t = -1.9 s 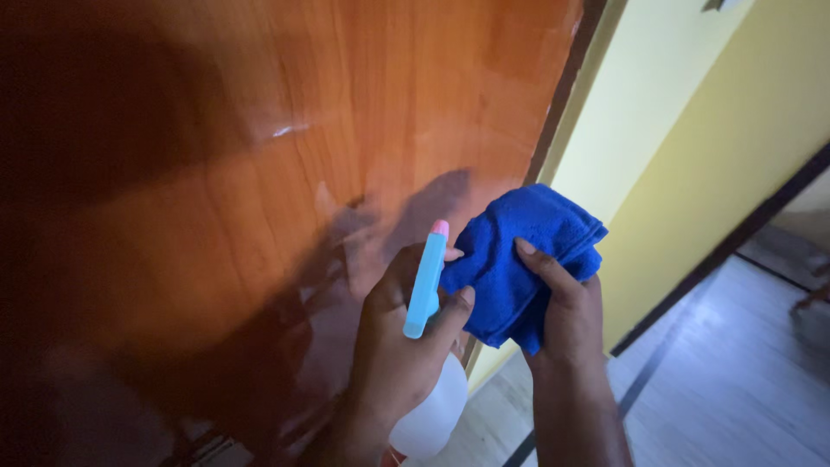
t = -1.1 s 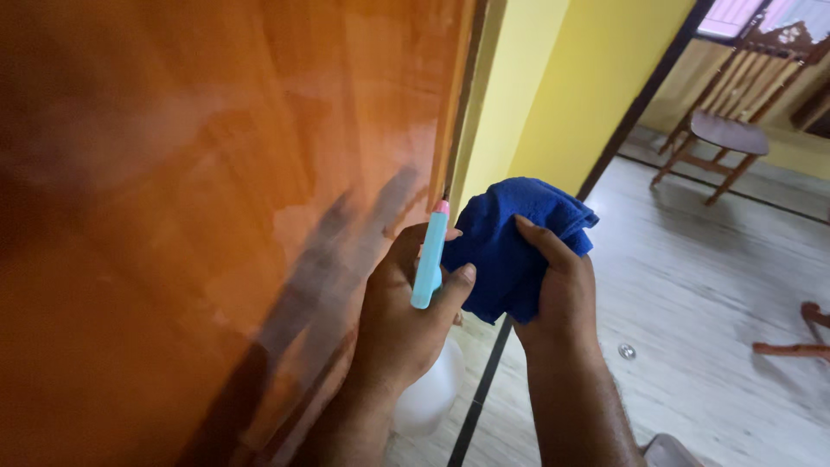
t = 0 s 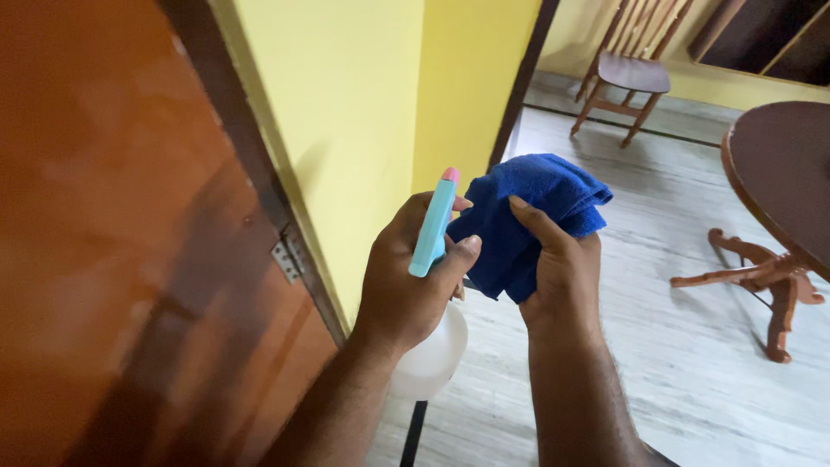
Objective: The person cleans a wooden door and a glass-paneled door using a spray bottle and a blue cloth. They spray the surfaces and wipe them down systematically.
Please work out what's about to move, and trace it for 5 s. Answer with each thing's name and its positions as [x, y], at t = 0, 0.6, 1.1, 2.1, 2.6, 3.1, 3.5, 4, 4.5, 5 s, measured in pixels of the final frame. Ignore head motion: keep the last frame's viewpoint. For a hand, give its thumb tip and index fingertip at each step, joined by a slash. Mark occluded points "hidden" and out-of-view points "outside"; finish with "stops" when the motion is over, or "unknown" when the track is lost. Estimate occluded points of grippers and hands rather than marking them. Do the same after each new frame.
white spray bottle with blue and pink nozzle: [429, 288] [474, 233] [486, 186] [666, 156] [749, 166] [767, 132] [755, 104] [813, 108] outside outside
blue cloth: [525, 223] [562, 201] [572, 192] [753, 172] outside outside [824, 153] outside outside outside
left hand: [475, 241]/[468, 201] [520, 197]/[515, 171] [530, 161]/[532, 139] [729, 133]/[722, 118] [819, 149]/[812, 134] outside [809, 97]/[818, 87] outside outside outside
right hand: [515, 203]/[524, 179] [558, 188]/[565, 170] [570, 175]/[584, 160] [757, 150]/[769, 145] outside outside outside outside outside outside

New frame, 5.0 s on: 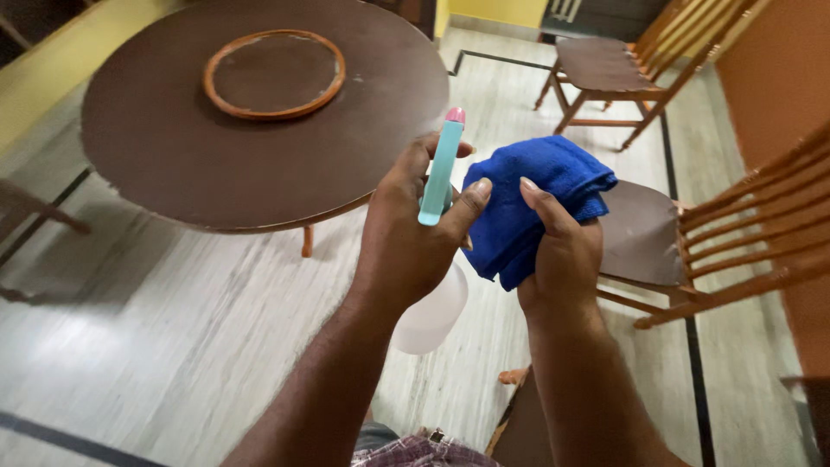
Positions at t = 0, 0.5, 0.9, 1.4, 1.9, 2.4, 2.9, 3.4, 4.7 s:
white spray bottle with blue and pink nozzle: [431, 236] [427, 139] [413, 79] [481, 42] outside outside outside outside outside
blue cloth: [533, 206] [527, 134] [497, 83] [557, 56] [653, 6] outside outside outside outside
left hand: [485, 187]/[466, 146] [476, 94]/[465, 72] [457, 41]/[457, 23] [527, 10]/outside outside outside outside outside outside
right hand: [527, 185]/[533, 163] [527, 109]/[535, 94] [497, 65]/[506, 50] [560, 39]/[573, 28] outside outside outside outside outside

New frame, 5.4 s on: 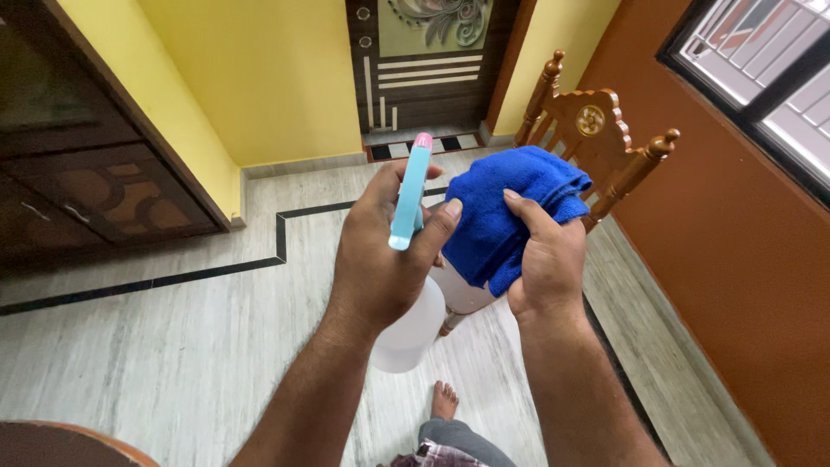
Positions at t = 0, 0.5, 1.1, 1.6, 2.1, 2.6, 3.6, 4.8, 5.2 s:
white spray bottle with blue and pink nozzle: [403, 257] [441, 124] [422, 69] [342, 23] [308, 1] outside outside outside outside
blue cloth: [514, 215] [521, 103] [491, 62] [421, 30] [384, 7] outside outside outside outside
left hand: [457, 208]/[437, 175] [482, 80]/[464, 62] [455, 31]/[442, 20] outside outside outside outside outside outside
right hand: [512, 193]/[518, 172] [522, 82]/[525, 69] [490, 43]/[492, 36] [419, 12]/[427, 7] outside outside outside outside outside

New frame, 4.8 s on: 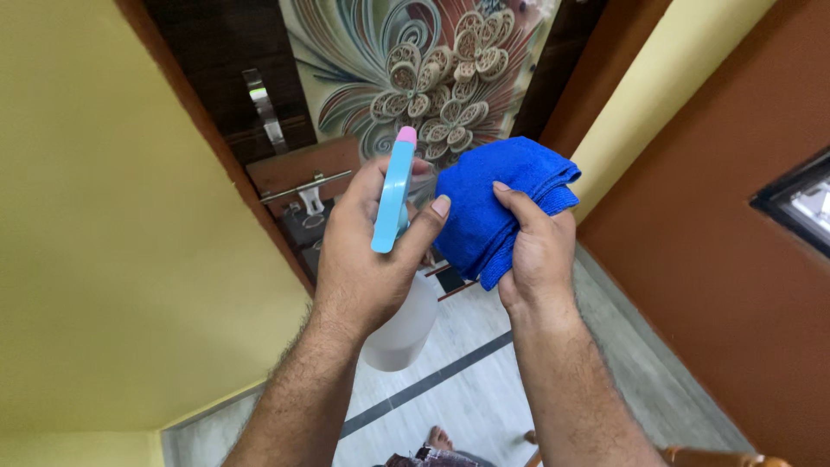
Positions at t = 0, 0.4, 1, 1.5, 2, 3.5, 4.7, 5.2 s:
white spray bottle with blue and pink nozzle: [392, 256] [415, 181] [351, 86] [327, 76] [307, 69] [269, 32] outside outside
blue cloth: [502, 208] [499, 152] [438, 83] [444, 19] outside outside outside outside
left hand: [447, 206]/[426, 170] [461, 136]/[443, 111] [384, 45]/[375, 31] [353, 37]/[343, 22] [322, 31]/[308, 12] outside outside outside
right hand: [501, 187]/[507, 162] [497, 131]/[497, 115] [436, 64]/[438, 50] [429, 15]/outside outside outside outside outside

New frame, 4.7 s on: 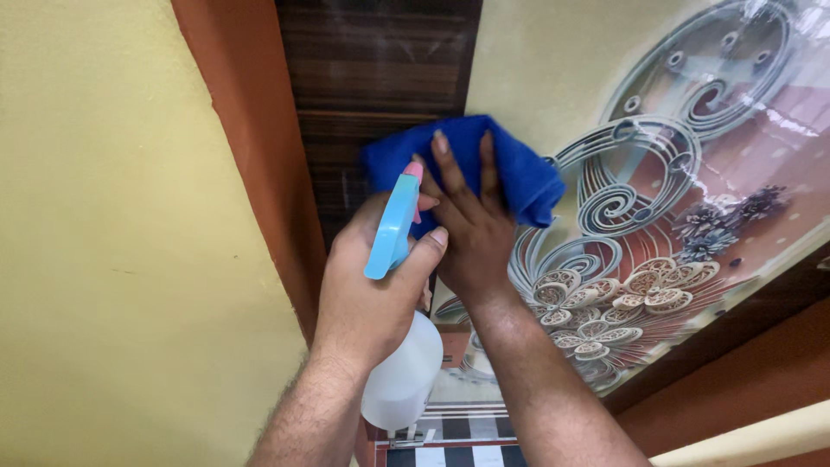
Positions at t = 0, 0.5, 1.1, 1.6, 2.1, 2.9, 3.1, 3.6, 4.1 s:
white spray bottle with blue and pink nozzle: [396, 298] [419, 300] [469, 279] [467, 273] [422, 248] [403, 224] [395, 222] [393, 187] [380, 162]
blue cloth: [464, 171] [515, 207] [620, 144] [624, 129] [579, 73] [504, 167] [522, 148] [598, 33] outside
left hand: [442, 238]/[431, 194] [468, 237]/[452, 207] [516, 205]/[494, 171] [523, 186]/[492, 162] [490, 162]/[453, 122] [468, 154]/[445, 116] [457, 149]/[432, 115] [453, 97]/[443, 53] [450, 72]/[435, 16]
right hand: [419, 203]/[416, 165] [475, 224]/[476, 186] [579, 163]/[592, 110] [588, 156]/[593, 96] [532, 103]/[527, 31] [459, 204]/[436, 166] [495, 191]/[470, 131] [548, 81]/outside outside

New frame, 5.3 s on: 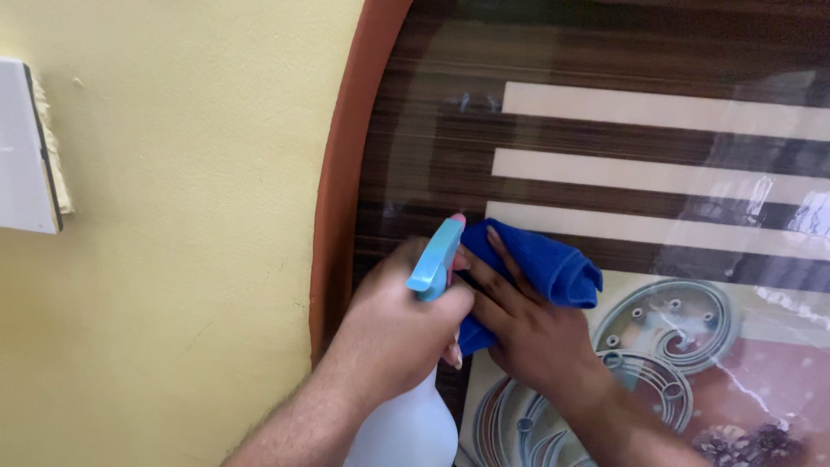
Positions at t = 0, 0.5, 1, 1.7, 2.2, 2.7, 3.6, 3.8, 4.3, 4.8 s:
white spray bottle with blue and pink nozzle: [415, 357] [421, 322] [420, 310] [426, 290] [427, 268] [438, 254] [544, 220] [559, 210] [563, 180] [500, 164]
blue cloth: [519, 276] [506, 190] [605, 130] [551, 176] [523, 168] [542, 66] [651, 118] [650, 123] [632, 41] outside
left hand: [464, 290]/[462, 264] [486, 245]/[480, 217] [486, 233]/[479, 214] [494, 212]/[487, 207] [498, 187]/[494, 173] [509, 189]/[509, 160] [626, 133]/[601, 132] [635, 122]/[619, 90] [662, 69]/[634, 76] [597, 50]/[570, 65]
right hand: [489, 321]/[459, 281] [471, 251]/[450, 198] [582, 200]/[554, 96] [509, 234]/[486, 153] [477, 243]/[458, 192] [481, 150]/[484, 43] [597, 184]/[570, 106] [586, 184]/[570, 112] [560, 123]/[559, 49] [619, 59]/outside

